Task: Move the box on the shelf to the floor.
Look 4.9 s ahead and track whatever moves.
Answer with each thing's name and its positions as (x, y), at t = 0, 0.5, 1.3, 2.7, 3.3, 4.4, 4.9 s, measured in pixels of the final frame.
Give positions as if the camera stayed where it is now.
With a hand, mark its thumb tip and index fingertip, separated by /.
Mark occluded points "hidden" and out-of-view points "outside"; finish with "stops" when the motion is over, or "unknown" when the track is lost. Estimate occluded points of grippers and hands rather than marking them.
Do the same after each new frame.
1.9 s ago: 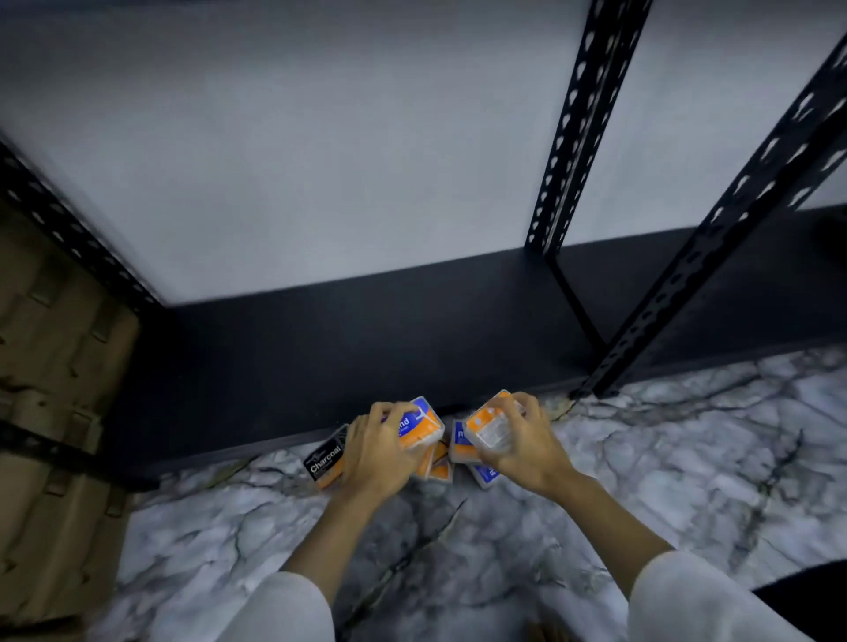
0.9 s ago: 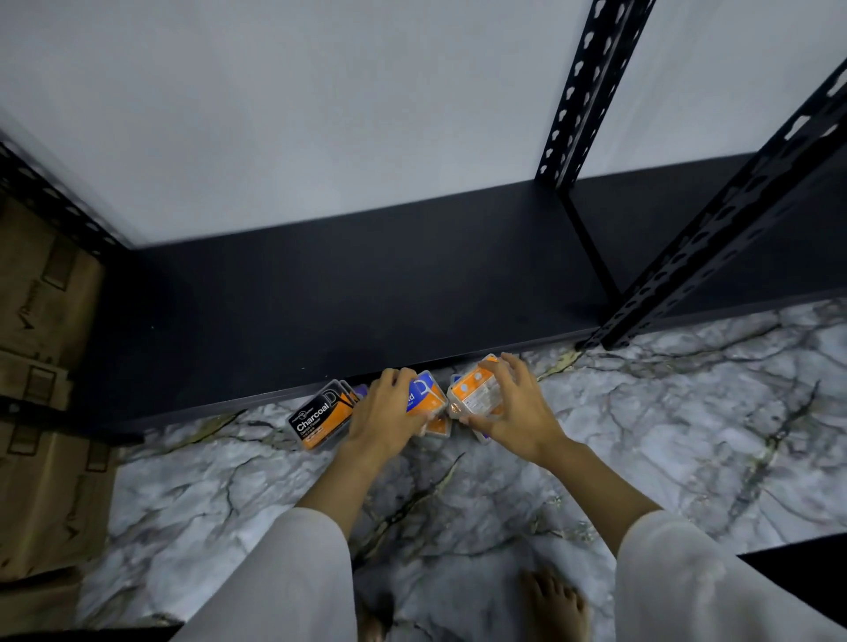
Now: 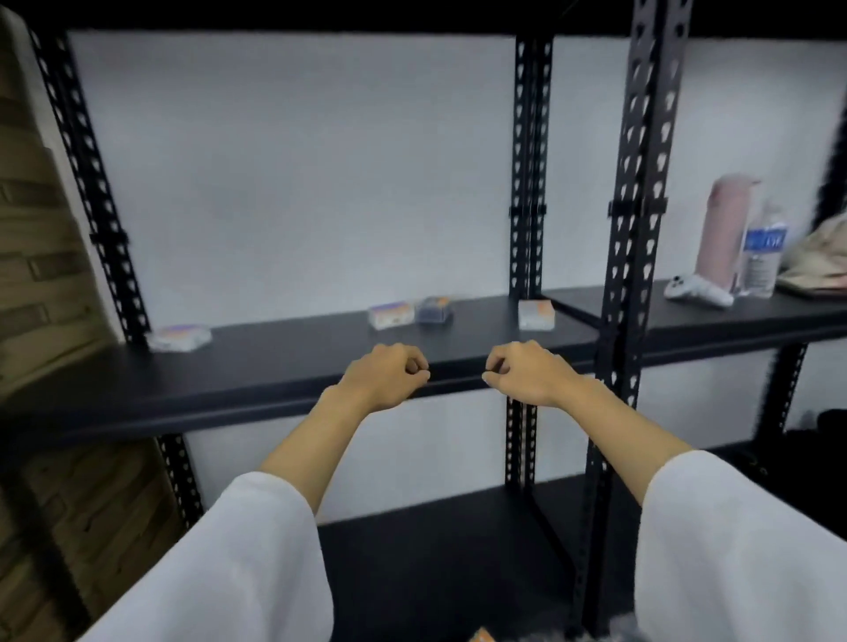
blue and orange Round box: (390, 315) (403, 314) (396, 321) (363, 557) outside outside outside
purple Smooth box with white back: (536, 315) (496, 317) (443, 319) (453, 530) (471, 629) (470, 640) (470, 640)
left hand: (427, 367)/(429, 367) (408, 303)/(414, 310) (402, 323)/(390, 303) (371, 585)/(359, 540) outside/(403, 632) (403, 598)/(400, 591) (307, 426)/(309, 427)
right hand: (486, 369)/(488, 370) (502, 293)/(511, 284) (440, 329)/(439, 317) (457, 549)/(449, 502) outside/(476, 610) (453, 583)/(453, 567) (376, 419)/(377, 416)

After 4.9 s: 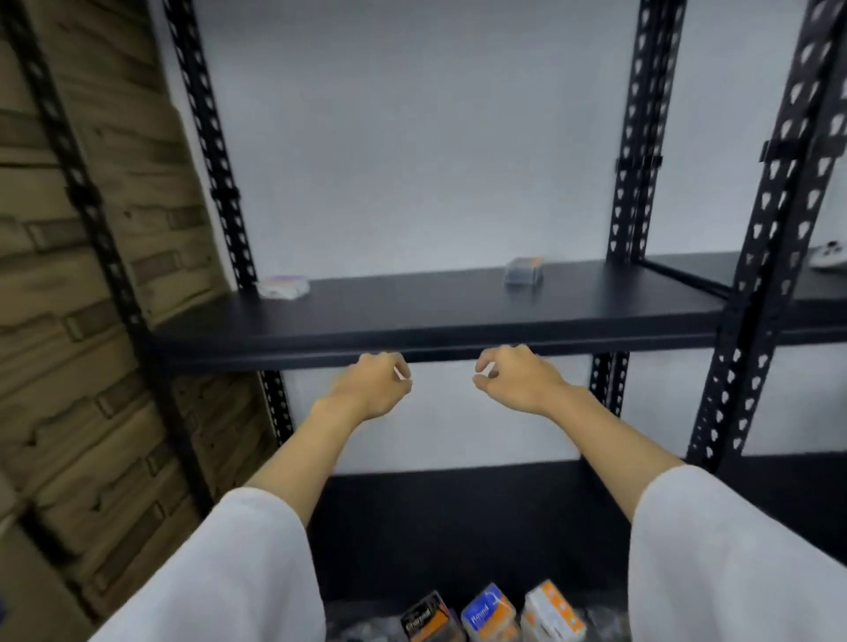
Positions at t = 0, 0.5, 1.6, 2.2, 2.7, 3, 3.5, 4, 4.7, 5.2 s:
purple and orange Smooth box: (282, 287) (282, 287) (282, 287) (300, 285) (317, 289) (331, 305) (348, 321) (427, 482) (428, 613) (427, 617)
black and orange Charcoal box: (524, 271) (524, 271) (397, 290) (396, 294) (394, 295) (396, 294) (437, 315) (532, 468) (492, 593) (485, 592)
left hand: (408, 375)/(408, 376) (370, 305)/(368, 301) (365, 309)/(365, 307) (319, 286)/(309, 273) (333, 292)/(323, 282) (347, 308)/(337, 289) (363, 334)/(359, 303) (445, 508)/(433, 467) (436, 626)/(422, 585) (441, 631)/(419, 582)
right hand: (474, 373)/(474, 372) (450, 294)/(447, 291) (395, 303)/(391, 294) (387, 302)/(389, 282) (388, 303)/(388, 283) (384, 305)/(387, 285) (431, 330)/(433, 309) (525, 488)/(528, 458) (485, 613)/(497, 586) (471, 613)/(482, 562)

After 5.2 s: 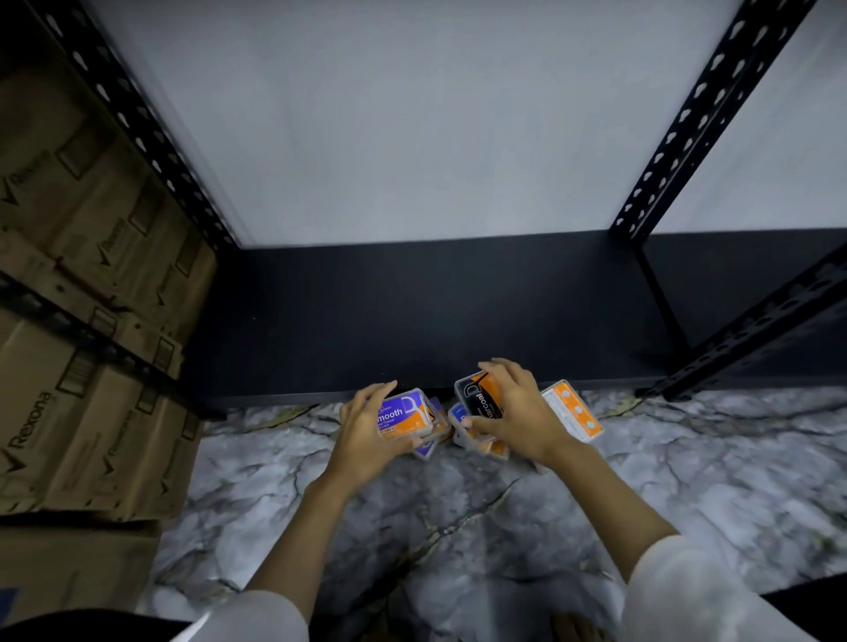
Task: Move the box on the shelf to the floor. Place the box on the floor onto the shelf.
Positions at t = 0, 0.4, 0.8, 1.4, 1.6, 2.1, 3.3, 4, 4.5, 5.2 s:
purple and orange Smooth box: (404, 414) (401, 416) (405, 414) (403, 415) (398, 410) (356, 318) outside outside outside outside
black and orange Charcoal box: (482, 396) (481, 405) (476, 399) (475, 405) (477, 397) (484, 302) outside outside outside outside
left hand: (422, 436)/(393, 380) (412, 441)/(387, 392) (414, 443)/(395, 388) (416, 441)/(392, 390) (412, 436)/(389, 385) (376, 364)/(338, 283) outside outside outside (586, 283)/(598, 269)
right hand: (463, 419)/(480, 359) (479, 442)/(474, 365) (452, 424)/(492, 370) (450, 421)/(491, 356) (449, 412)/(498, 352) (442, 317)/(518, 217) outside outside outside (732, 268)/(721, 263)

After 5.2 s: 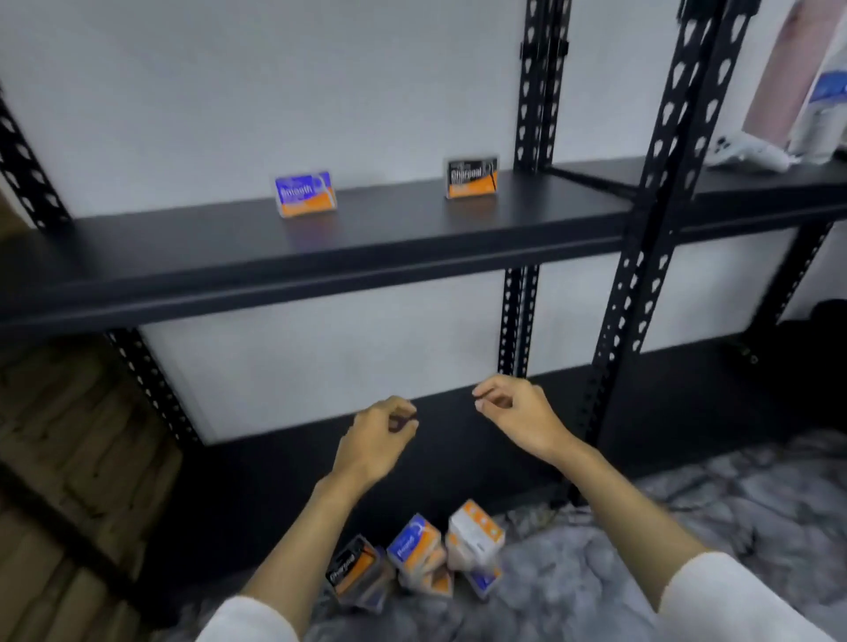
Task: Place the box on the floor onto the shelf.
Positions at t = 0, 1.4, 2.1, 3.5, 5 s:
blue and orange Round box: (414, 543) (368, 437) (87, 185) (105, 223) (105, 223)
purple Smooth box with white back: (475, 529) (445, 419) (259, 165) (288, 194) (313, 207)
left hand: (418, 423)/(420, 414) (392, 456)/(359, 404) (98, 208)/(40, 120) (228, 224)/(222, 221) (225, 223)/(219, 222)
right hand: (477, 403)/(474, 401) (437, 441)/(453, 399) (246, 190)/(255, 147) (286, 209)/(282, 177) (294, 184)/(296, 157)

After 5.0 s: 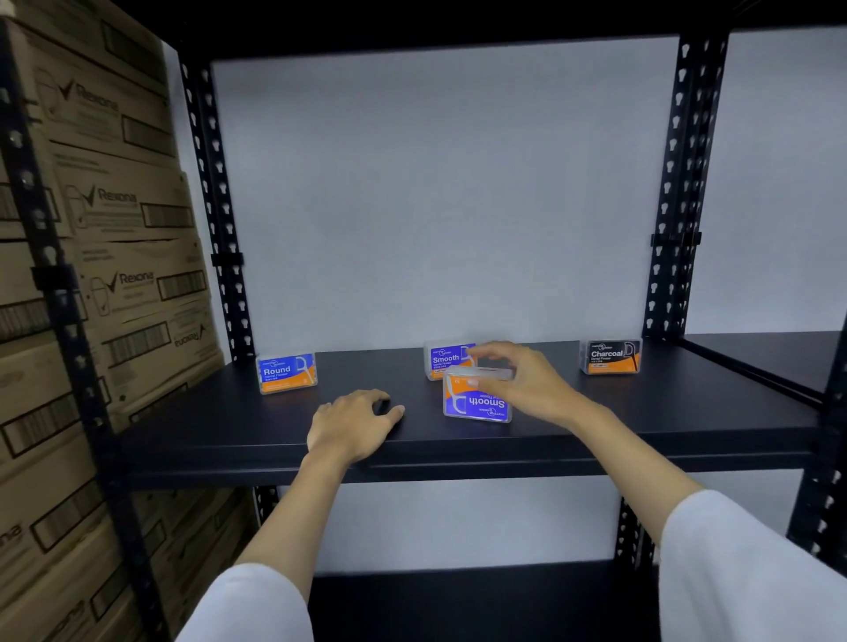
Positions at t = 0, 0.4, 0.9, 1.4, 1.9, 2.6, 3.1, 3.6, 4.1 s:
purple Smooth box with white back: (478, 396) (471, 393) (494, 382) (511, 385) (505, 361) stops
left hand: (400, 401)/(388, 393) (399, 400)/(389, 394) (400, 400)/(390, 393) (400, 400)/(389, 394) (399, 398)/(388, 390) (460, 449)/(463, 437) outside outside outside
right hand: (468, 379)/(469, 352) (440, 389)/(433, 374) (494, 359)/(494, 329) (511, 395)/(512, 361) (510, 365)/(507, 342) (570, 439)/(564, 435) outside outside outside

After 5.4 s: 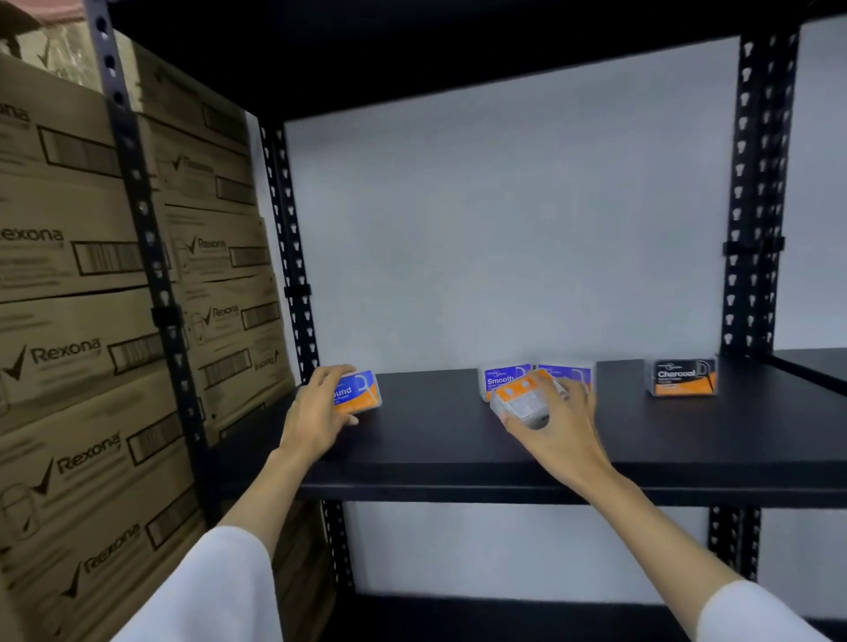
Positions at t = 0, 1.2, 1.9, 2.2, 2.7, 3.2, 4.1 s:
purple Smooth box with white back: (524, 398) (530, 419) (547, 403) (550, 408) (535, 407) (501, 392) (512, 417)
left hand: (357, 422)/(351, 370) (472, 420)/(459, 416) (473, 419)/(459, 415) (472, 419)/(459, 416) (472, 419)/(458, 414) (472, 418)/(458, 414) (521, 493)/(527, 479)
right hand: (502, 409)/(530, 367) (510, 434)/(516, 392) (531, 426)/(541, 391) (531, 418)/(541, 386) (530, 399)/(528, 377) (503, 393)/(500, 369) (631, 501)/(614, 481)

